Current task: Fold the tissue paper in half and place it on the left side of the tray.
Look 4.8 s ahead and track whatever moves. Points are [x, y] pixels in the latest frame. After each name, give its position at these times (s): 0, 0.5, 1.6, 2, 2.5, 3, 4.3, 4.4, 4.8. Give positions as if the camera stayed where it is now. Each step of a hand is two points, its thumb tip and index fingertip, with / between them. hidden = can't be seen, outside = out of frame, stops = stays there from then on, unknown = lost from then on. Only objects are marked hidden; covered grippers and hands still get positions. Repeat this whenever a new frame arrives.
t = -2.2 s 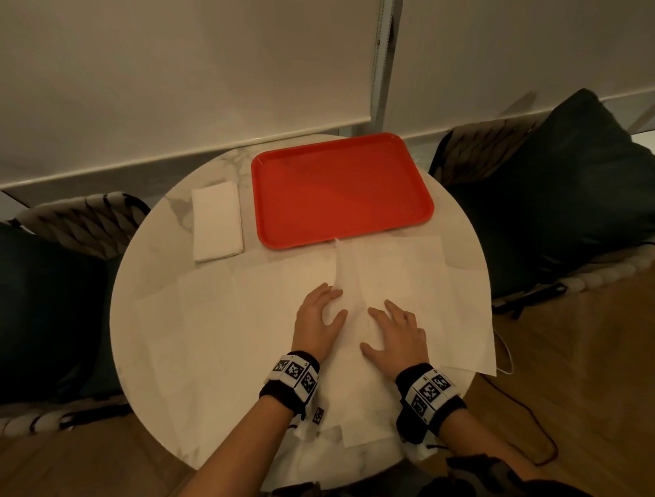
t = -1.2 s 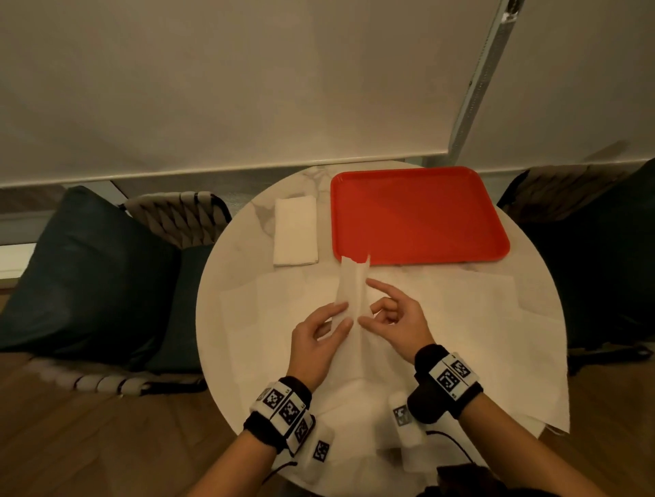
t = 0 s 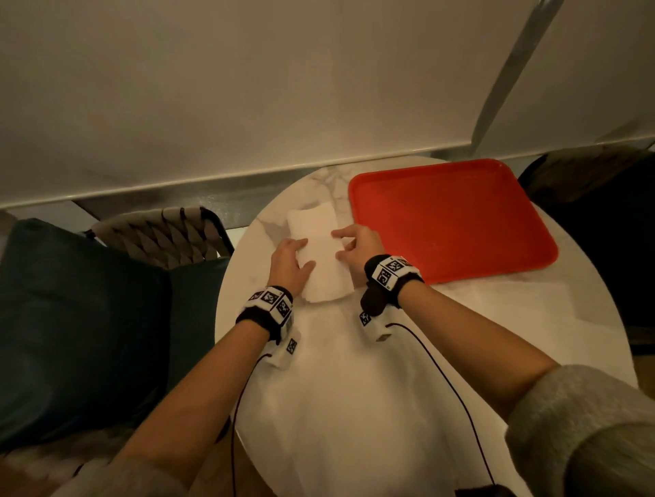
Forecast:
white tissue paper: hidden hidden [483, 430] [500, 428] [456, 355] [375, 295] [449, 313] [450, 313] [424, 303]
left hand: [313, 261]/[305, 241] [313, 260]/[305, 241] [474, 404]/[439, 362] [487, 399]/[478, 381] [425, 343]/[412, 339] [372, 298]/[382, 320] [429, 305]/[424, 288] [430, 305]/[426, 287] [403, 277]/[392, 257]
right hand: [340, 252]/[334, 234] [337, 255]/[333, 239] [495, 408]/[501, 355] [500, 405]/[505, 355] [493, 344]/[501, 342] [365, 350]/[365, 316] [464, 322]/[467, 306] [464, 321]/[463, 305] [430, 295]/[428, 281]

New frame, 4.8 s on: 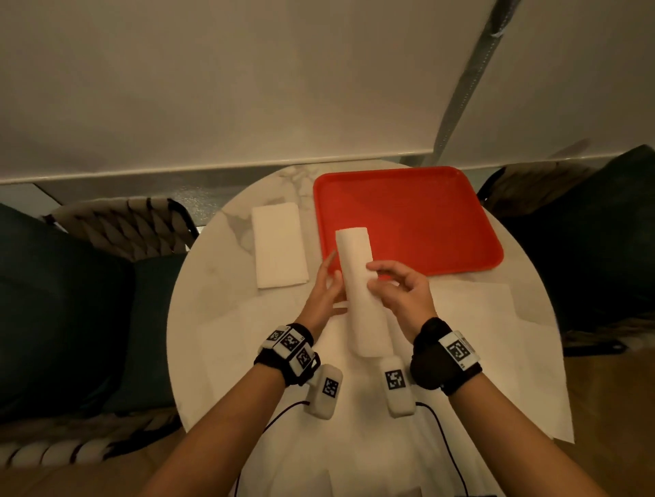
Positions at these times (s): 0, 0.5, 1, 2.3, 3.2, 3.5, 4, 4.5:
white tissue paper: [362, 292] [275, 256] [278, 245] [275, 236] stops
white tissue paper: hidden hidden hidden [438, 387] [438, 387] [448, 377] [484, 379] [422, 366]
left hand: [346, 268]/[340, 249] [265, 257]/[262, 241] [270, 249]/[262, 229] [411, 395]/[397, 349] [418, 377]/[394, 341] [423, 386]/[392, 346] [403, 359]/[392, 351] [386, 354]/[376, 316]
right hand: [370, 285]/[368, 272] [294, 251]/[290, 232] [295, 236]/[288, 223] [442, 386]/[450, 344] [434, 410]/[443, 351] [440, 396]/[436, 358] [500, 350]/[494, 335] [414, 423]/[410, 384]

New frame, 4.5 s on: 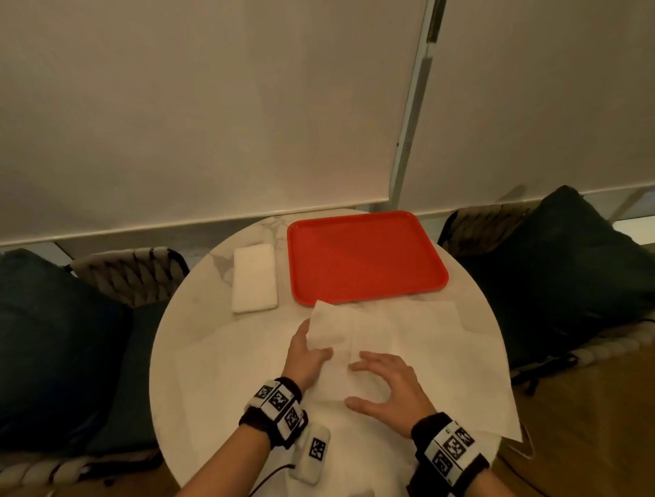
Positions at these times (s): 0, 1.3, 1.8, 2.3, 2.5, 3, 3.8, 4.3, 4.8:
white tissue paper: [350, 350] [233, 320] [245, 292] [252, 276] stops
white tissue paper: hidden hidden hidden hidden hidden [291, 356] [322, 361] [323, 316] [298, 287]
left hand: [331, 352]/[324, 322] [226, 322]/[218, 297] [241, 294]/[236, 278] [241, 280]/[235, 260] [243, 284]/[237, 266] [262, 331]/[258, 318] [290, 339]/[293, 326] [288, 282]/[288, 284] [280, 287]/[282, 289]
right hand: [347, 403]/[348, 374] [271, 316]/[276, 307] [265, 287]/[260, 273] [263, 279]/[267, 262] [263, 282]/[266, 264] [317, 324]/[319, 308] [348, 388]/[349, 360] [346, 313]/[365, 286] [320, 276]/[324, 271]

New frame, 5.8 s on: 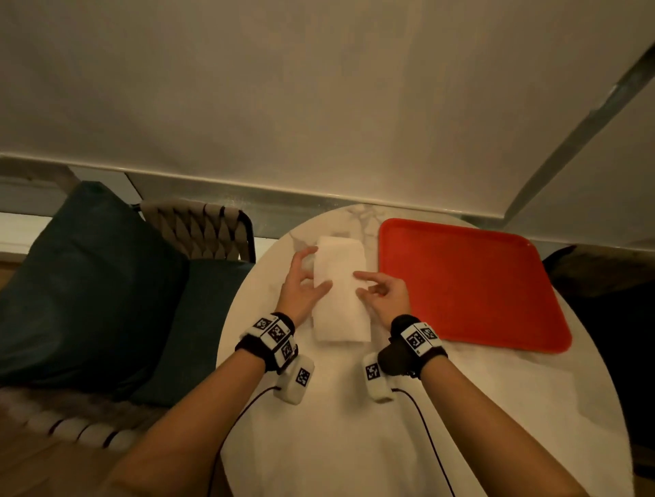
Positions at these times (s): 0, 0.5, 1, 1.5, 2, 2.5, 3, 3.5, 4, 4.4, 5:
white tissue paper: [341, 290] [339, 276] [341, 280] [341, 280] [341, 280] [341, 280] [341, 280] [341, 280] hidden hidden hidden
white tissue paper: hidden hidden hidden [328, 462] [339, 467] [368, 423] [348, 387] [352, 313] [350, 266] [353, 283] [353, 283]
left hand: [330, 283]/[318, 253] [330, 286]/[322, 264] [315, 332]/[315, 326] [321, 439]/[305, 387] [329, 441]/[308, 398] [337, 405]/[336, 397] [340, 365]/[347, 352] [337, 298]/[312, 266] [333, 274]/[327, 264] [331, 292]/[316, 269] [313, 390]/[264, 339]
right hand: [358, 291]/[355, 274] [354, 285]/[353, 265] [356, 315]/[356, 296] [349, 442]/[364, 404] [356, 437]/[369, 414] [384, 371]/[391, 357] [341, 391]/[341, 362] [365, 302]/[360, 292] [354, 276]/[355, 261] [356, 293]/[357, 274] [385, 422]/[381, 390]

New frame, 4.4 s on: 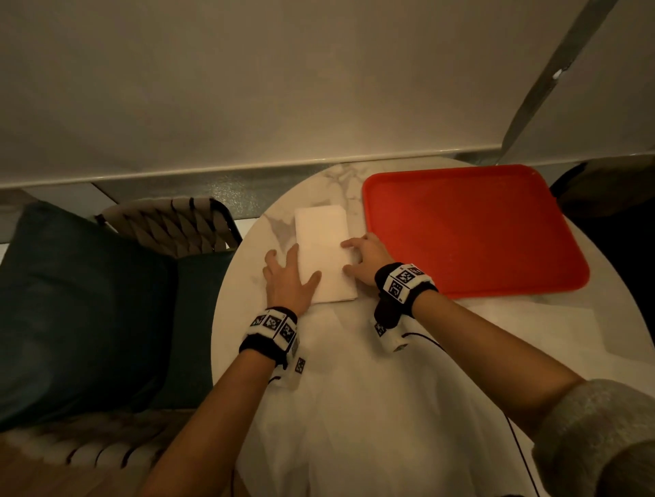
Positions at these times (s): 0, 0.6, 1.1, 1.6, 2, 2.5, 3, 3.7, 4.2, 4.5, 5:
white tissue paper: hidden [314, 388] [322, 392] [343, 410] [343, 372] [345, 358] [330, 332] [323, 250] [325, 255] stops
left hand: [317, 272]/[297, 249] [314, 380]/[253, 337] [301, 376]/[272, 343] [314, 372]/[308, 372] [294, 340]/[290, 331] [316, 329]/[354, 324] [319, 316]/[295, 284] [316, 257]/[306, 236] [316, 294]/[309, 274] [366, 372]/[355, 346] [432, 421]/[405, 361]
right hand: [345, 267]/[344, 245] [394, 401]/[385, 368] [401, 428]/[388, 394] [399, 419]/[392, 380] [385, 359]/[387, 330] [332, 379]/[336, 334] [357, 322]/[348, 309] [340, 252]/[339, 232] [354, 283]/[357, 254] [419, 356]/[420, 325] [458, 444]/[467, 379]

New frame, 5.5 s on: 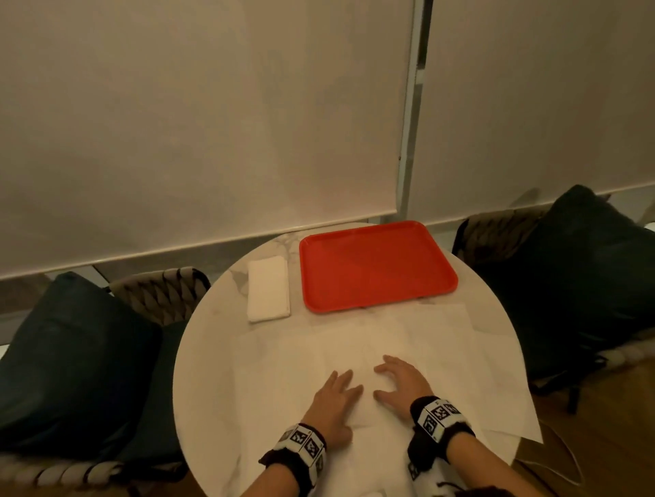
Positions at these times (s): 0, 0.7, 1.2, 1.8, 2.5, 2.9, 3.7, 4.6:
white tissue paper: [366, 369] [382, 365] [370, 331] [311, 293] [269, 302] [268, 288] stops
left hand: [347, 427]/[359, 382] [339, 371]/[355, 370] [355, 349]/[368, 312] [305, 281]/[306, 264] [248, 302]/[238, 276] [256, 286]/[251, 270] [286, 319]/[284, 306] [286, 360]/[284, 351]
right hand: [372, 393]/[373, 368] [399, 373]/[405, 356] [405, 327]/[410, 318] [316, 277]/[323, 282] [284, 286]/[279, 280] [277, 281]/[275, 267] [330, 306]/[330, 299] [355, 388]/[354, 355]

